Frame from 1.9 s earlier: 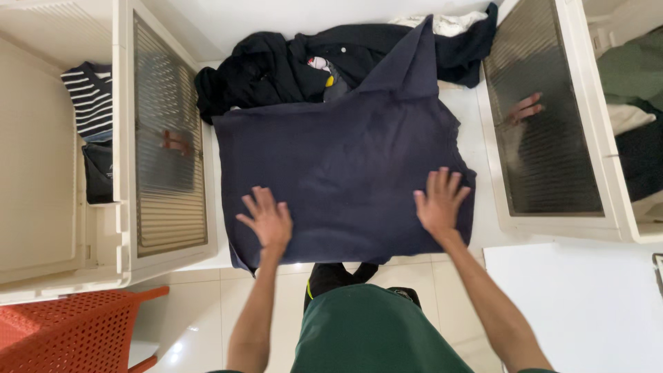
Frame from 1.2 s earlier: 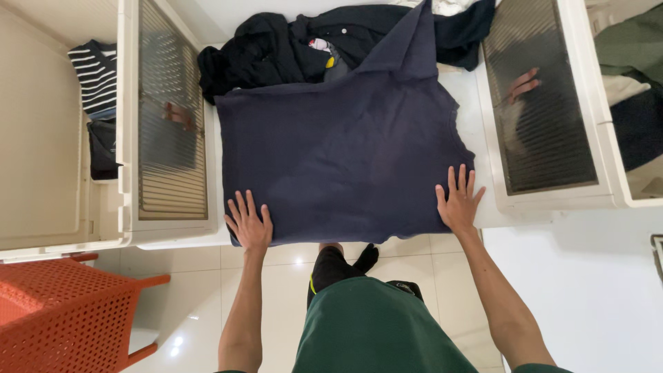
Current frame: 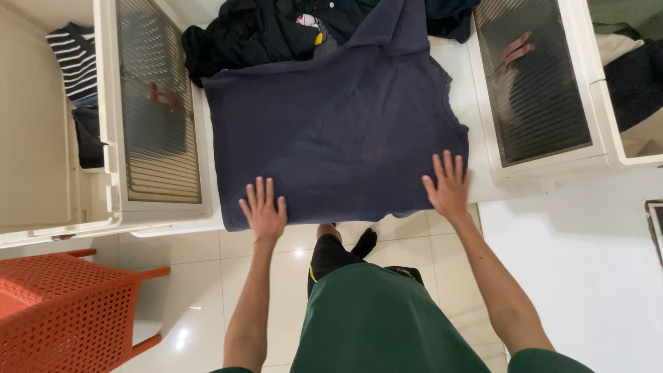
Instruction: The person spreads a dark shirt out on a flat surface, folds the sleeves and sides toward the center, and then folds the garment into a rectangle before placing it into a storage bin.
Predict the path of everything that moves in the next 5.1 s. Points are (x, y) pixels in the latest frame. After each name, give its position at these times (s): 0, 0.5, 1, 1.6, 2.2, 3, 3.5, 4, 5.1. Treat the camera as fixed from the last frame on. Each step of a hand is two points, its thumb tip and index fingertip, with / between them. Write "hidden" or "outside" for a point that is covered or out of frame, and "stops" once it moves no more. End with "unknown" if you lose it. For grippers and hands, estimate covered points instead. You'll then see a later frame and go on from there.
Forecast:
left hand: (282, 199)/(268, 180) (296, 206)/(274, 193) (305, 210)/(284, 195) (301, 222)/(276, 204) (275, 239)/(253, 220) (273, 248)/(253, 222) (268, 236)/(253, 225) (248, 224)/(244, 222) (250, 223)/(233, 211)
right hand: (424, 179)/(435, 156) (407, 181)/(416, 162) (417, 173)/(435, 153) (431, 198)/(448, 180) (431, 197)/(450, 181) (418, 212)/(430, 190) (425, 214)/(438, 194) (429, 214)/(439, 198) (430, 212)/(440, 194)

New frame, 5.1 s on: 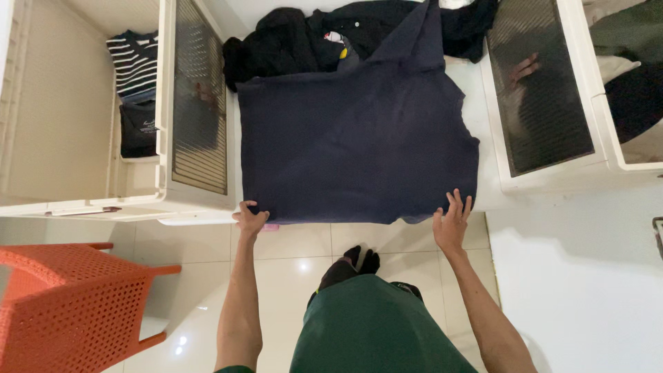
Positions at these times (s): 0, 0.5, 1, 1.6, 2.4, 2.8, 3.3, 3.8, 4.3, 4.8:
dark navy shirt: (358, 143) (358, 150) (359, 146) (357, 142) (354, 147) (358, 149) (359, 152) (359, 128) stops
left hand: (267, 212)/(251, 199) (270, 219)/(253, 207) (268, 212)/(251, 202) (265, 210)/(249, 206) (243, 207)/(247, 214) (245, 207)/(252, 219) (246, 214)/(248, 222) (234, 164)/(240, 162) (265, 171)/(254, 164) (257, 167)/(247, 166)
right hand: (438, 210)/(448, 194) (439, 215)/(448, 199) (445, 201)/(451, 190) (442, 206)/(452, 194) (466, 204)/(463, 220) (476, 203)/(473, 221) (478, 208)/(475, 226) (485, 157)/(475, 161) (454, 163)/(479, 153) (451, 168)/(469, 161)

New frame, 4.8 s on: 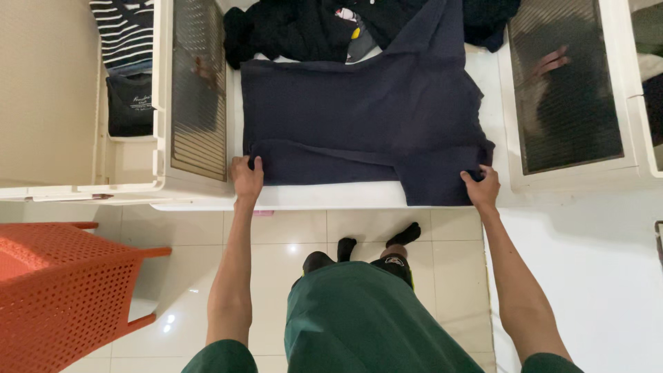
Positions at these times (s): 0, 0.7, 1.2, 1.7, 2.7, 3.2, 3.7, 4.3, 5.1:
dark navy shirt: (367, 122) (368, 132) (368, 142) (369, 140) (367, 135) (368, 135) (369, 133) stops
left hand: (258, 160)/(248, 157) (248, 171)/(246, 175) (255, 176)/(245, 177) (260, 181)/(247, 180) (254, 177)/(244, 171) (253, 182)/(259, 167) (251, 181)/(257, 162) (251, 169)/(253, 150) (248, 184)/(248, 160)
right hand: (461, 170)/(480, 164) (468, 185)/(479, 184) (466, 199)/(482, 188) (465, 211)/(472, 213) (454, 172)/(465, 164) (469, 161)/(476, 160) (475, 163)/(464, 148) (474, 151)/(471, 128) (484, 173)/(484, 159)

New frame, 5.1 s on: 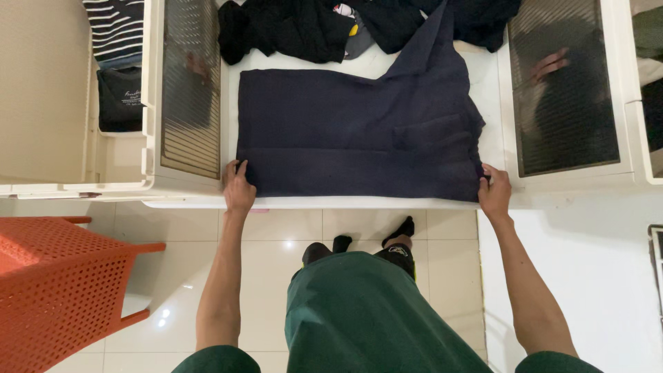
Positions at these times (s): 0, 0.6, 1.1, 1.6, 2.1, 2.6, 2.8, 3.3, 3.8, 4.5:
left hand: (245, 185)/(245, 162) (328, 185)/(320, 164) (276, 187)/(259, 169) (346, 185)/(338, 161) (274, 182)/(258, 163) (326, 194)/(305, 174) (328, 194)/(309, 174) (367, 198)/(363, 176) (393, 152)/(393, 147) (406, 138)/(397, 135)
right hand: (482, 177)/(482, 163) (353, 194)/(353, 175) (430, 203)/(447, 182) (370, 195)/(378, 173) (439, 204)/(453, 184) (448, 204)/(468, 186) (443, 198)/(459, 180) (454, 184)/(461, 166) (476, 151)/(475, 148) (464, 137)/(468, 133)

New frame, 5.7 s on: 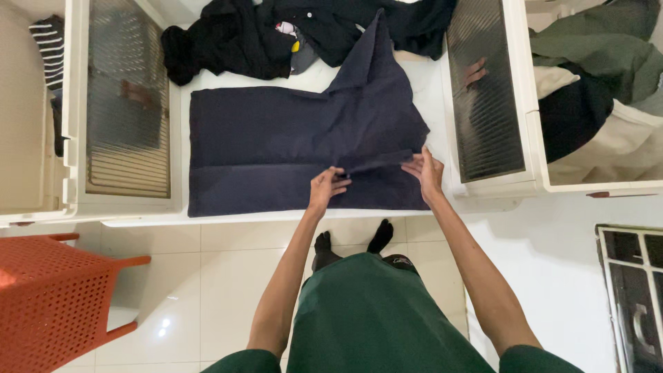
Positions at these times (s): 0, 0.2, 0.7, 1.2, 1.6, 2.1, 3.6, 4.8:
left hand: (333, 168)/(342, 170) (339, 184)/(344, 183) (342, 182)/(342, 167) (344, 192)/(346, 167) (345, 196)/(343, 165) (346, 195)/(341, 164) (348, 192)/(346, 165) (221, 181)/(209, 163)
right hand: (422, 148)/(410, 159) (413, 174)/(410, 175) (407, 188)/(403, 171) (405, 187)/(403, 179) (404, 187)/(401, 160) (405, 189)/(407, 158) (373, 181)/(381, 160) (366, 171)/(374, 152)

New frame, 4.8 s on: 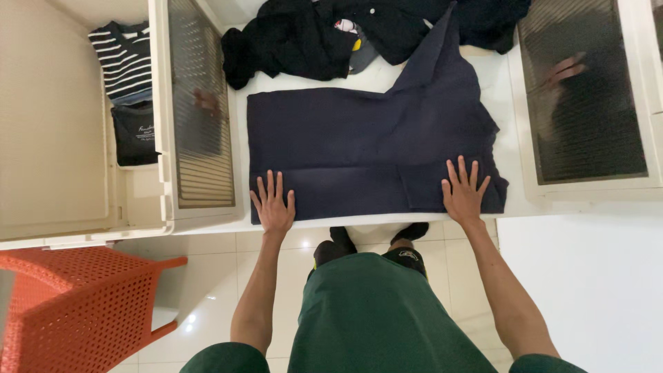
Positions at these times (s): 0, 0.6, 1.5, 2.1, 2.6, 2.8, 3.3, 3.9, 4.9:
left hand: (292, 191)/(279, 173) (307, 189)/(289, 168) (288, 191)/(272, 173) (289, 191)/(272, 173) (288, 190)/(271, 172) (295, 192)/(278, 174) (338, 183)/(329, 161) (280, 170)/(266, 152) (270, 107)/(243, 99)
right hand: (444, 181)/(450, 162) (418, 175)/(429, 156) (440, 180)/(455, 161) (440, 179)/(456, 161) (439, 179)/(454, 161) (440, 179)/(455, 161) (401, 171)/(404, 154) (443, 160)/(454, 142) (438, 79)/(441, 72)

